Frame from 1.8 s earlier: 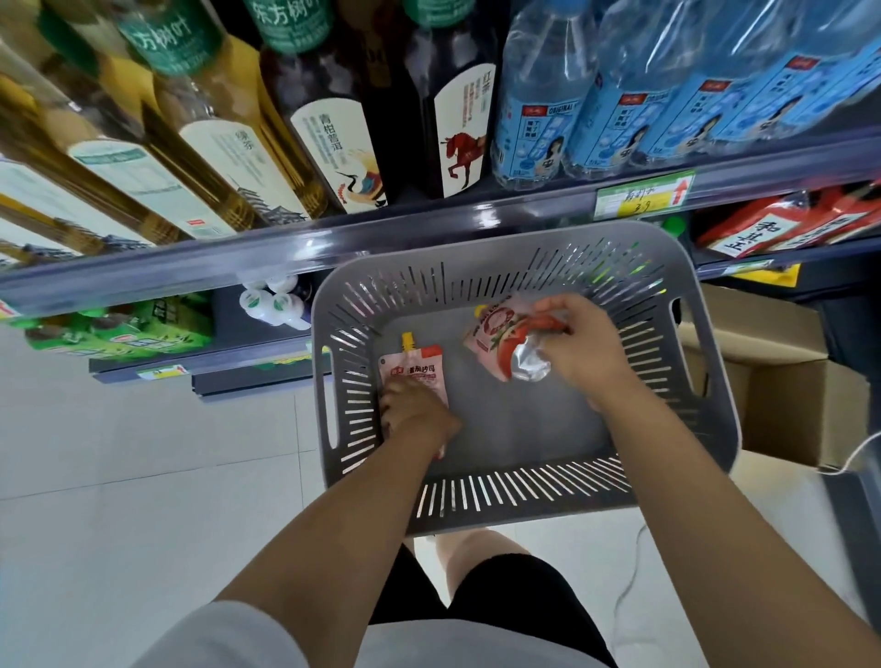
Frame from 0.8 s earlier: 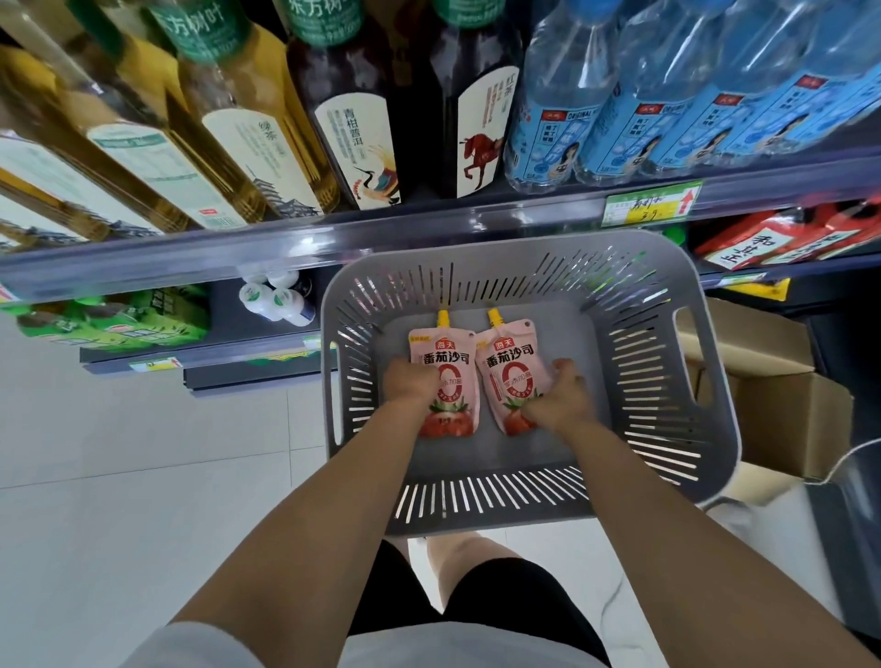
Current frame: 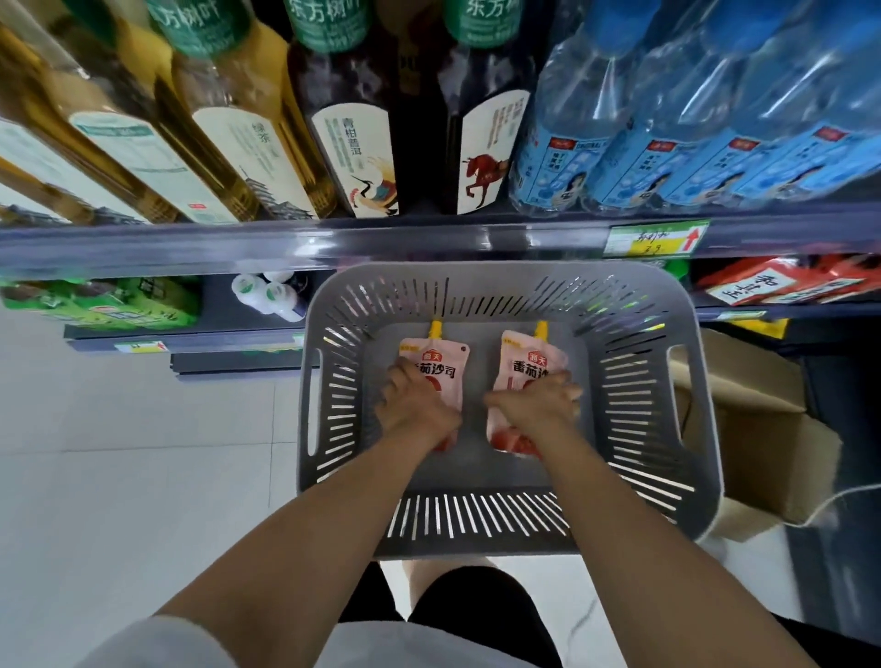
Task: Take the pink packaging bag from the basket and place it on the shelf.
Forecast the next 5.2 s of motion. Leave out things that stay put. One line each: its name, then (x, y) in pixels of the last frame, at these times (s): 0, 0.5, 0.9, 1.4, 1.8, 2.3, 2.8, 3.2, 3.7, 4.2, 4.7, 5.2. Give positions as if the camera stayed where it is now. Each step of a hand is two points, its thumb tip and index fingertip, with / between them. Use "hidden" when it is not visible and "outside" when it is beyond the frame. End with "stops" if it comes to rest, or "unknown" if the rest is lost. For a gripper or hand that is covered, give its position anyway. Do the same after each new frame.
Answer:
pink ketchup pouch with yellow cap: (431, 388) (438, 391) (456, 366) hidden hidden hidden hidden hidden hidden hidden hidden hidden
pink ketchup pouch with yellow cap: (524, 391) (561, 396) (600, 369) hidden hidden hidden hidden hidden hidden hidden outside hidden
left hand: (465, 415)/(399, 352) (472, 443)/(408, 353) (475, 434)/(422, 326) unknown
right hand: (485, 401)/(572, 369) (517, 404)/(618, 375) (532, 379)/(667, 351) unknown

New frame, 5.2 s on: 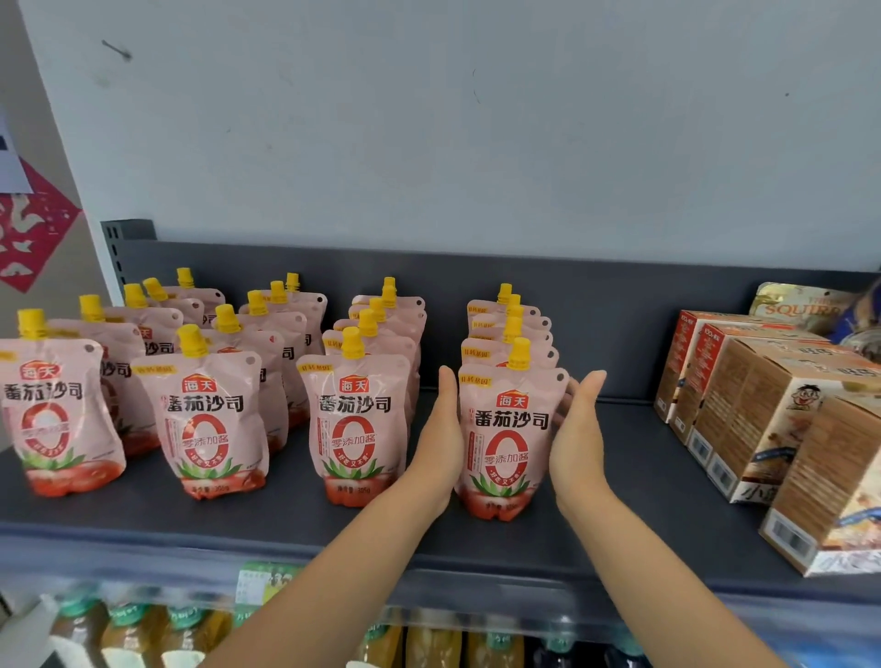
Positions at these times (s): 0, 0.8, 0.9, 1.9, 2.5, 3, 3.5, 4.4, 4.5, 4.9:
left hand: (455, 370)/(494, 385) (499, 556)/(478, 487) (468, 592)/(431, 488) (137, 544)/(92, 442) (224, 483)/(137, 372) (147, 387)/(166, 394) (161, 396)/(176, 393) (286, 427)/(297, 395) (301, 415)/(317, 390) (303, 403)/(322, 405)
right hand: (594, 362)/(549, 370) (520, 529)/(540, 454) (498, 556)/(523, 472) (311, 602)/(379, 510) (212, 456)/(273, 388) (242, 403)/(254, 404) (246, 407)/(248, 410) (395, 412)/(417, 392) (395, 413)/(408, 400) (402, 408)/(400, 414)

